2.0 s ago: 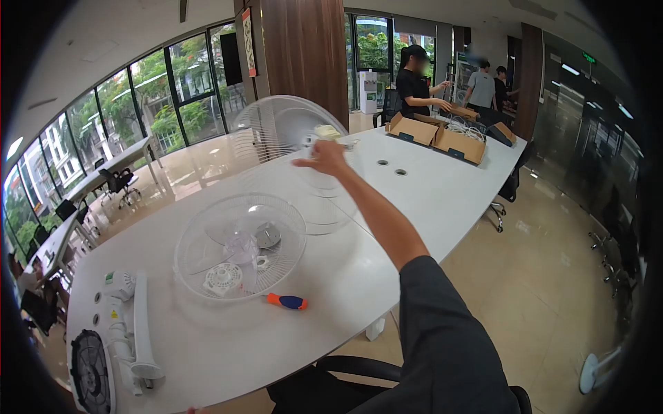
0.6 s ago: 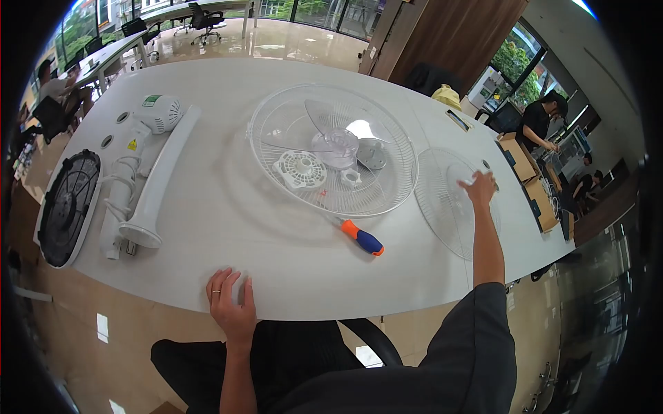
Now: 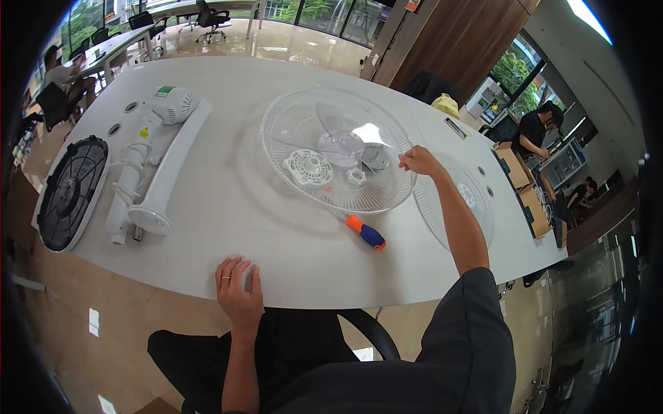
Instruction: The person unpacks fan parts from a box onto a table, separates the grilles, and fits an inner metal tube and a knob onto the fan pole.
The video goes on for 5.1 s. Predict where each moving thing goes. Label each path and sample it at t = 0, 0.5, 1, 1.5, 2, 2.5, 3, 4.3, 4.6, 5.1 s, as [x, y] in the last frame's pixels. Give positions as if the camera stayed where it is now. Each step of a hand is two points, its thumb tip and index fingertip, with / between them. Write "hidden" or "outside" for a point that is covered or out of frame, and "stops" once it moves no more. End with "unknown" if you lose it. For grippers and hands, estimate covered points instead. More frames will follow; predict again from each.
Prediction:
round silver metal plate with holes: [375, 157] [372, 162] [402, 172] [301, 273] [237, 236] [235, 239] [234, 233] [242, 235] [235, 238] [243, 235]
left hand: [254, 270]/[247, 264] [253, 271]/[246, 266] [252, 272]/[246, 267] [260, 308]/[262, 266] [214, 236]/[234, 222] [206, 222]/[240, 217] [208, 225]/[232, 215] [213, 234]/[229, 226] stops
right hand: [398, 160]/[400, 166] [374, 156]/[378, 157] [397, 163]/[399, 159] [318, 282]/[315, 276] [216, 261]/[237, 230] [224, 259]/[221, 219] [234, 263]/[234, 203] [194, 222]/[206, 235] [204, 216]/[221, 233] [212, 211]/[219, 236]

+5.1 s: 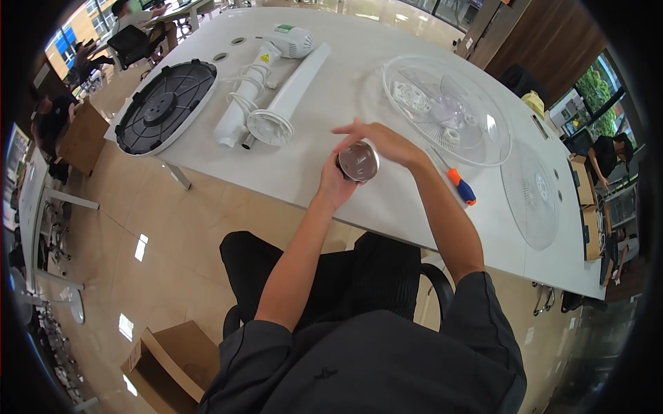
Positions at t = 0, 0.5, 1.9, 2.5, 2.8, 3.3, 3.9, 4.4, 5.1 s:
round silver metal plate with holes: [358, 161] [359, 154] [371, 171] [379, 162] [381, 158] stops
black star-shaped knob with bolt: hidden [352, 171] hidden [383, 178] [390, 171] [391, 171] [393, 169] [388, 170] [386, 169]
left hand: [339, 150]/[357, 145] [340, 149]/[360, 143] [356, 191]/[355, 157] [369, 179]/[355, 147] [350, 171]/[347, 158] [348, 150]/[345, 144] [339, 157]/[340, 150] [338, 161]/[336, 150] [356, 158]/[352, 146]
right hand: [358, 121]/[350, 148] [357, 183]/[368, 128] [367, 191]/[383, 144] [372, 187]/[404, 136] [375, 183]/[405, 136] [373, 182]/[406, 135] [374, 181]/[404, 135] [374, 180]/[402, 135] [367, 180]/[395, 137]

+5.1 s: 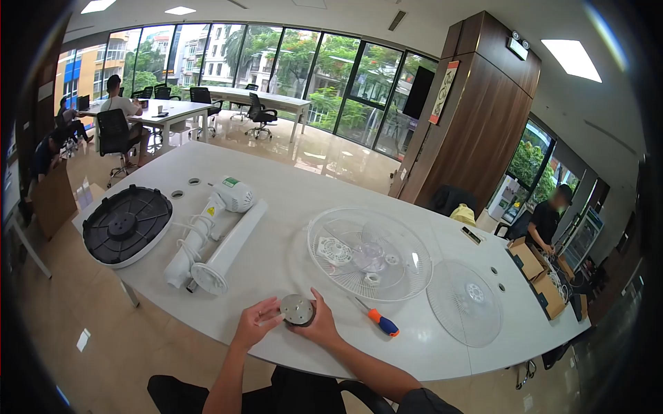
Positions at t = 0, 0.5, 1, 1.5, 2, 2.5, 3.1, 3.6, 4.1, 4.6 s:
left hand: [277, 311]/[275, 300] [274, 315]/[271, 303] [279, 317]/[273, 300] [272, 318]/[268, 308] [270, 317]/[268, 302] [271, 319]/[268, 302] [284, 321]/[284, 306] [282, 323]/[279, 313] [296, 325]/[288, 314] [286, 301]/[285, 299]
right hand: [290, 328]/[313, 290] [290, 326]/[313, 290] [290, 324]/[313, 288] [292, 323]/[313, 289] [300, 324]/[322, 288] stops

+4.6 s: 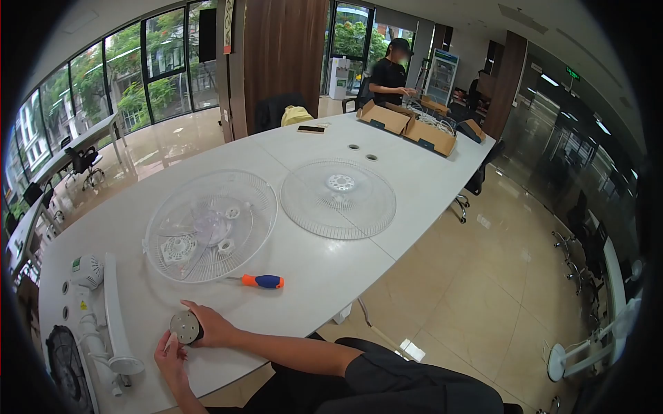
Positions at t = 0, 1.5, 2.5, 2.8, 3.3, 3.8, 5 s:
left hand: [171, 335]/[172, 331] [175, 335]/[167, 326] [172, 336]/[168, 329] [180, 340]/[171, 325] [164, 334]/[163, 328] [155, 334]/[157, 335] [158, 333]/[155, 322]

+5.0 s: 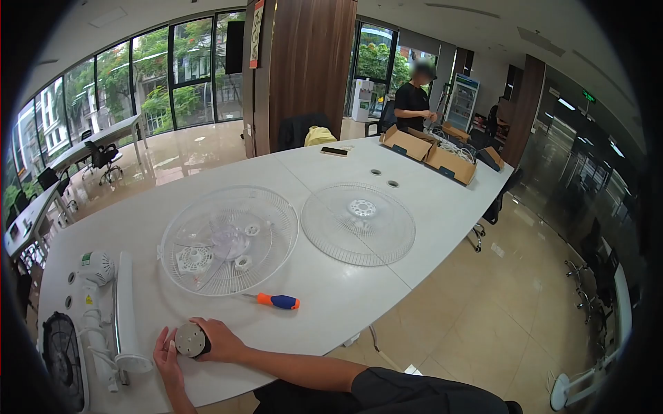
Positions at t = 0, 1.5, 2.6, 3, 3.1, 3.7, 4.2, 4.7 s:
left hand: [166, 341]/[163, 329] [169, 343]/[162, 332] [176, 348]/[162, 328] [187, 353]/[170, 331] [192, 355]/[172, 328] [205, 358]/[176, 334] [198, 358]/[168, 336] [208, 350]/[177, 324]

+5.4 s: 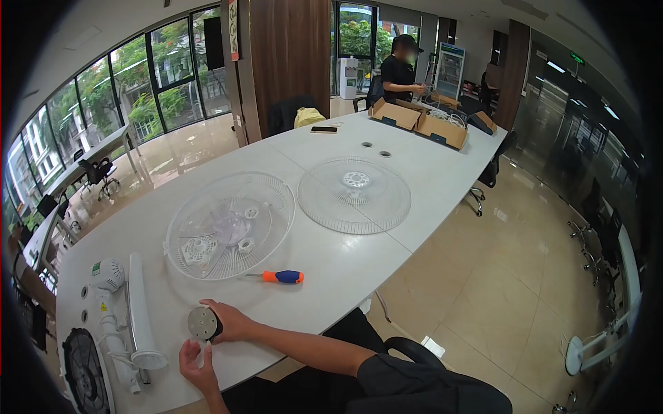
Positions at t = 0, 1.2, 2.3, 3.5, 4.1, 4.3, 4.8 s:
round silver metal plate with holes: [202, 323] [202, 324] [172, 318] [174, 314] stops
left hand: [212, 351]/[184, 338] [212, 336]/[188, 319] [183, 320]/[168, 317] [187, 316]/[173, 309] stops

